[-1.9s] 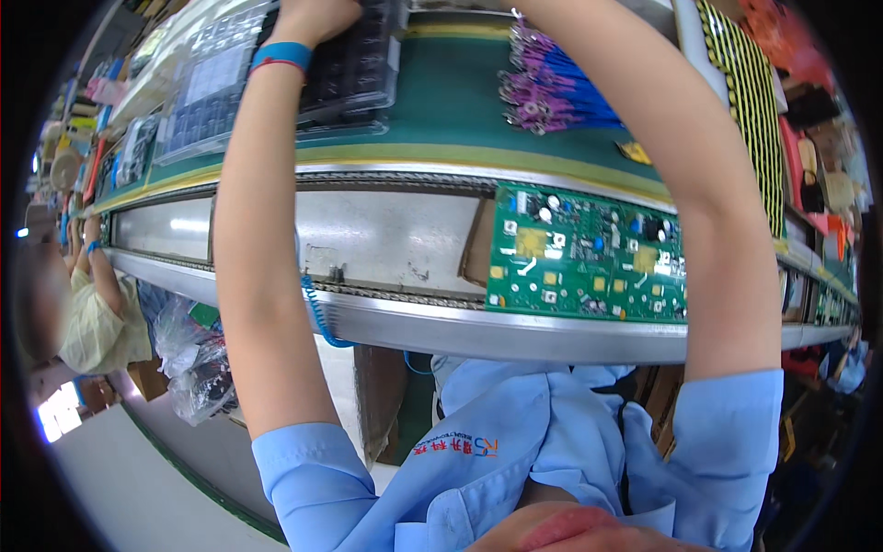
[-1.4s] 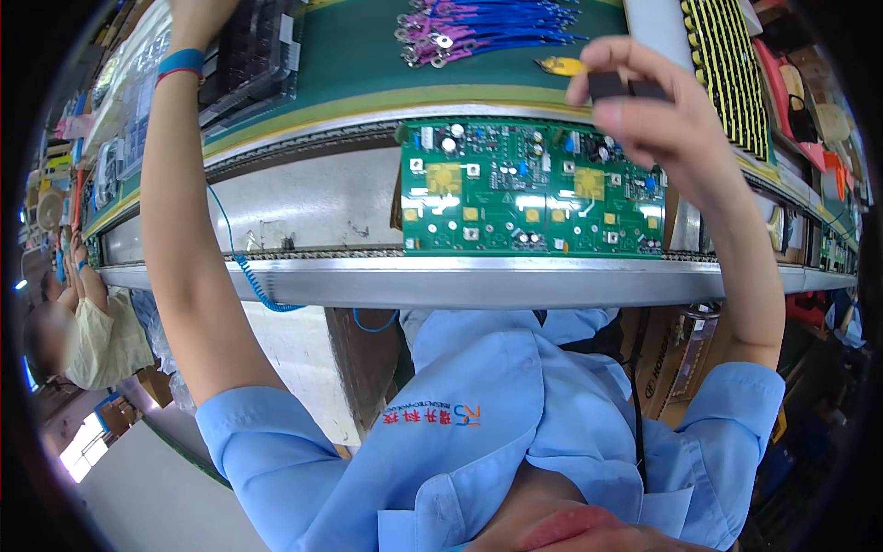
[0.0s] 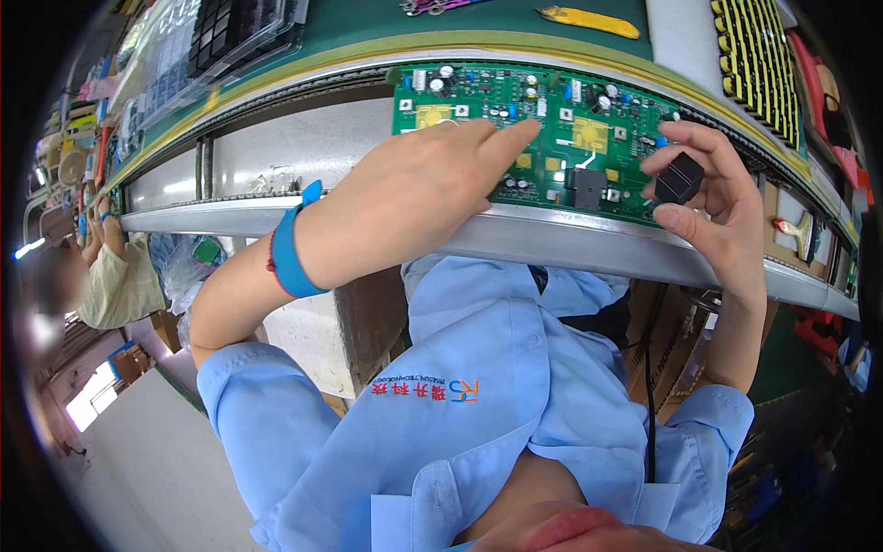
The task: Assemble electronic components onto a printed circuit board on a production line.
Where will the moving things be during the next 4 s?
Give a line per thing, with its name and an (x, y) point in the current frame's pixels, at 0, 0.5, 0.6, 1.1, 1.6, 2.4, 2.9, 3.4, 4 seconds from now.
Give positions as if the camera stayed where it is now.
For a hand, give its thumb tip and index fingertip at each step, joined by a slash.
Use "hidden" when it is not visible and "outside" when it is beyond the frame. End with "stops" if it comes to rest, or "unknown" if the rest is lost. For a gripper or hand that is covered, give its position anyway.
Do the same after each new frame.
black relay: (679, 178) (638, 200) (641, 205) (641, 197) (646, 204) (645, 192) (644, 199) stops
black relay: (421, 147) (426, 140) (424, 142) (394, 147) (412, 164) (422, 169) stops
left hand: (472, 199)/(529, 133) (448, 187)/(466, 83) (442, 187)/(452, 84) (393, 177)/(399, 115) (407, 190)/(423, 137) (469, 54)/(472, 28) outside outside outside
right hand: (655, 212)/(658, 139) (661, 216)/(636, 169) (664, 216)/(639, 173) (651, 219)/(650, 175) (656, 223)/(653, 178) (647, 217)/(649, 174) (644, 225)/(649, 181) (641, 228)/(639, 180) unknown

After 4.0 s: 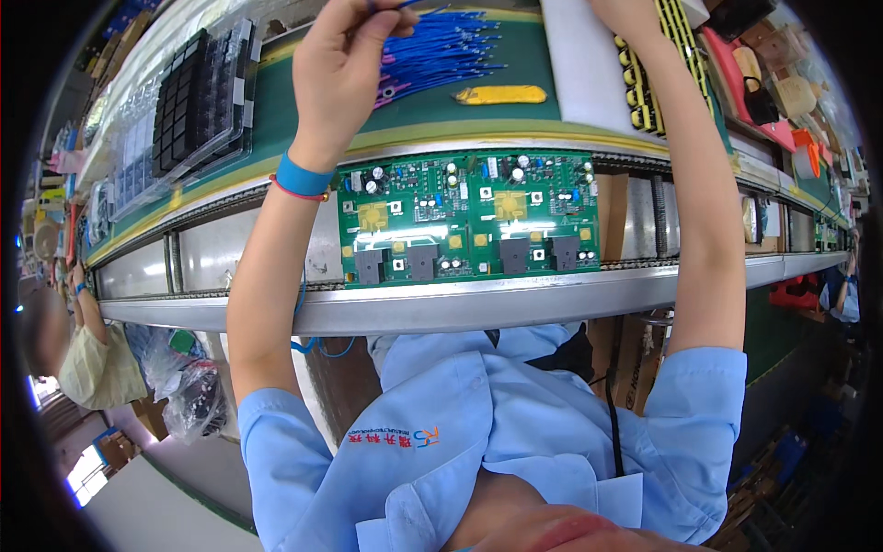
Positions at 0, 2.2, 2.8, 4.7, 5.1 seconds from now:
blue wire with ring terminal: (396, 7) hidden (453, 142) (437, 104) (437, 104)
left hand: (386, 13)/(402, 3) (491, 161)/(480, 159) (417, 102)/(386, 56) (330, 187)/(334, 167) (325, 180)/(323, 172)
right hand: outside (604, 12)/outside (584, 188)/(570, 161) unknown

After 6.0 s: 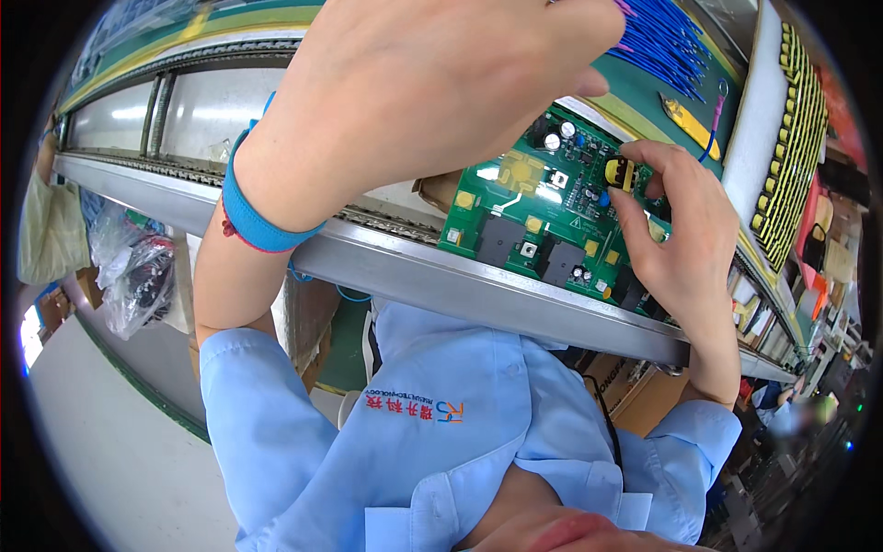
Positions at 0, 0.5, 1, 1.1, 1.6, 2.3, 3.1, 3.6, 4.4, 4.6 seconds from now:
green circuit board: (593, 228) (593, 228) (593, 228) (593, 228) (704, 275) hidden hidden hidden (771, 340) (771, 340)
black relay: (631, 290) (631, 290) (631, 290) (631, 290) (715, 337) hidden hidden hidden hidden hidden
black relay: (663, 299) (663, 299) (663, 299) (663, 299) (731, 350) hidden hidden hidden hidden hidden
yellow and black transformer: (698, 235) (698, 235) (698, 235) (698, 235) (757, 292) hidden hidden hidden hidden hidden
yellow and black transformer: (621, 172) (618, 166) (606, 165) (606, 165) (706, 238) hidden hidden hidden hidden hidden
left hand: (577, 53)/(584, 22) (557, 45)/(557, 26) (578, 22)/outside outside (553, 33)/outside (612, 132)/(618, 113) (610, 174)/(615, 163) (601, 208)/(595, 195) (584, 205)/(576, 194) (584, 203)/(575, 191)
right hand: (622, 200)/(628, 159) (623, 186)/(630, 167) (518, 263)/(503, 230) (456, 272)/(445, 239) (574, 261)/(577, 250) (720, 275)/(726, 271) (774, 277)/(776, 279) (664, 176)/(689, 190) (649, 182)/(672, 188) (650, 181)/(672, 189)

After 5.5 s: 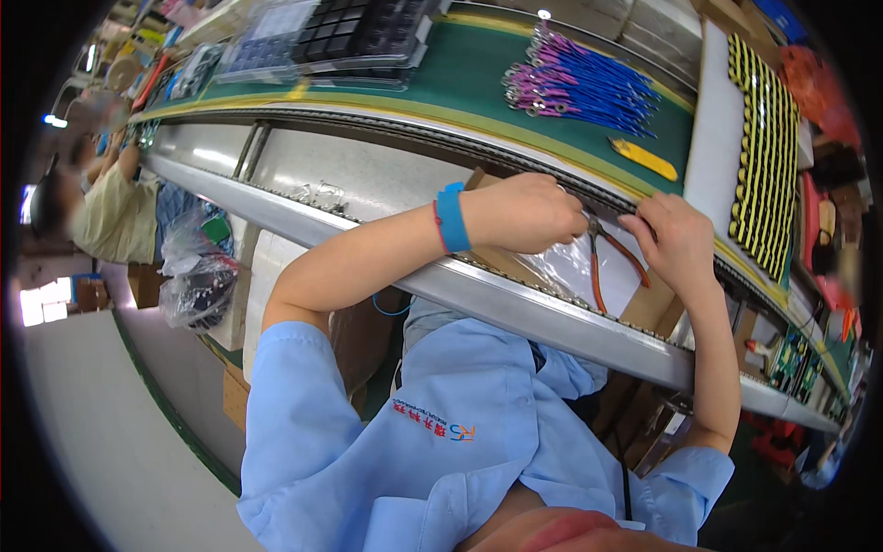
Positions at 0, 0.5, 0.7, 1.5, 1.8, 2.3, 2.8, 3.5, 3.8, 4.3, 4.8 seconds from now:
green circuit board: hidden (211, 139) (211, 139) (211, 139) (211, 139) (211, 139) (225, 141) (263, 155) (365, 168) (546, 218) (539, 226)
left hand: (565, 247)/(562, 236) (562, 244)/(557, 235) (561, 246)/(562, 236) (554, 250)/(562, 238) (554, 245)/(558, 233) (336, 111)/(339, 97) (188, 154)/(177, 154) (216, 165)/(211, 158) (294, 192)/(286, 169) (472, 252)/(478, 234) (320, 77)/(321, 53)
right hand: (626, 219)/(646, 222) (624, 223)/(645, 226) (626, 225)/(646, 227) (628, 230)/(648, 232) (629, 227)/(647, 227) (682, 208)/(692, 223) (693, 211)/(700, 221) (670, 207)/(687, 225) (658, 220)/(678, 233) (417, 69)/(424, 31) (349, 55)/(363, 18)

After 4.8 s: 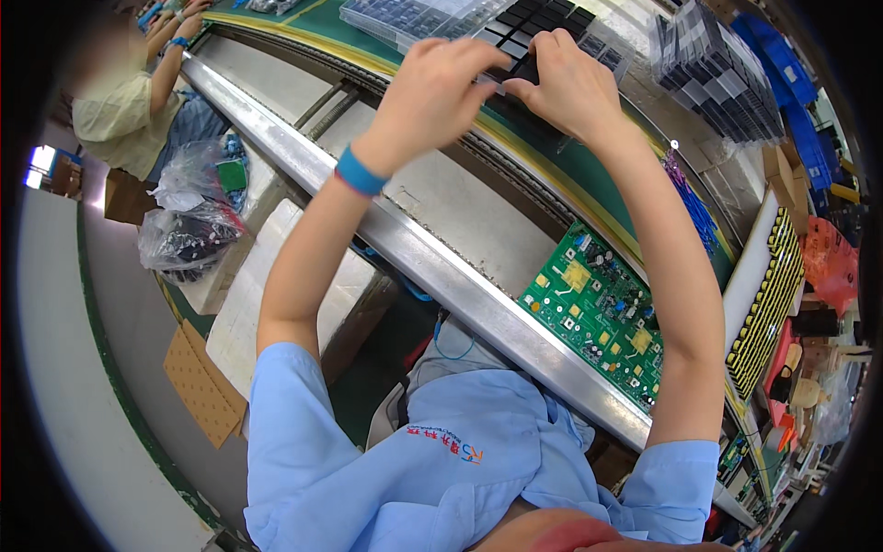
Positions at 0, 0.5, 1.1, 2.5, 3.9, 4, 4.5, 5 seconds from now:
black relay: hidden (574, 71) (684, 297) (608, 361) (612, 369) stops
black relay: hidden hidden (705, 332) (662, 395) (661, 395) (665, 396) (650, 389) (670, 407)
black relay: hidden (498, 62) (478, 27) (562, 323) (566, 330) stops
black relay: hidden hidden hidden hidden (565, 308) (564, 306) (562, 308) (586, 331)
left hand: (488, 92)/(509, 72) (489, 72)/(523, 47) (461, 28)/(510, 11) (560, 338)/(596, 322) (529, 314)/(600, 282) (526, 315)/(595, 282) (532, 318)/(578, 284) (554, 341)/(600, 311)
right hand: (511, 83)/(541, 56) (576, 90)/(587, 57) (710, 319)/(700, 291) (633, 389)/(644, 369) (656, 409)/(661, 377) (659, 411)/(666, 381) (640, 405)/(659, 369) (721, 338)/(742, 309)

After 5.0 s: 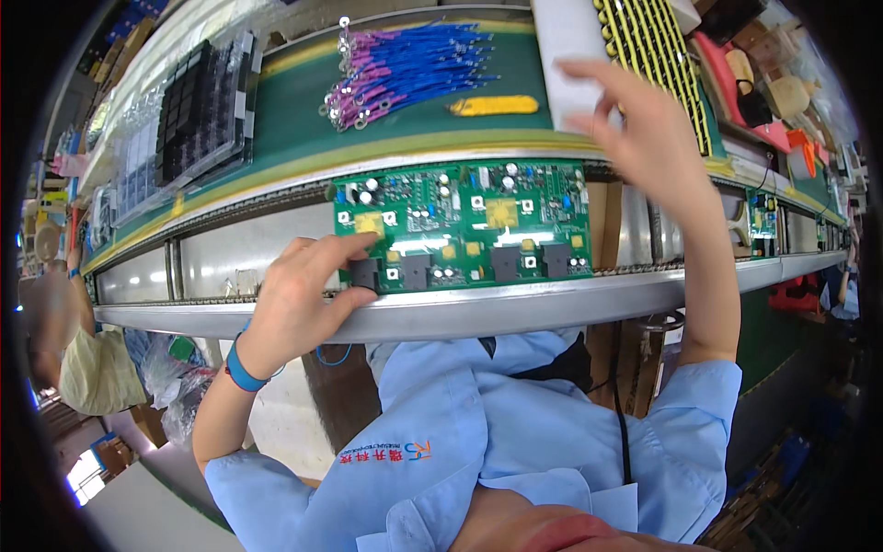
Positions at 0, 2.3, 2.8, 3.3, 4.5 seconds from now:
black relay: (364, 273) (394, 273) stops
blue wire with ring terminal: hidden (504, 145) hidden hidden (488, 118)
blue wire with ring terminal: hidden hidden (482, 76) (476, 78) (449, 138)
left hand: (364, 298)/(370, 241) (486, 130)/(489, 118) (489, 159)/(495, 151) (488, 161)/(494, 155) (437, 147)/(434, 140)

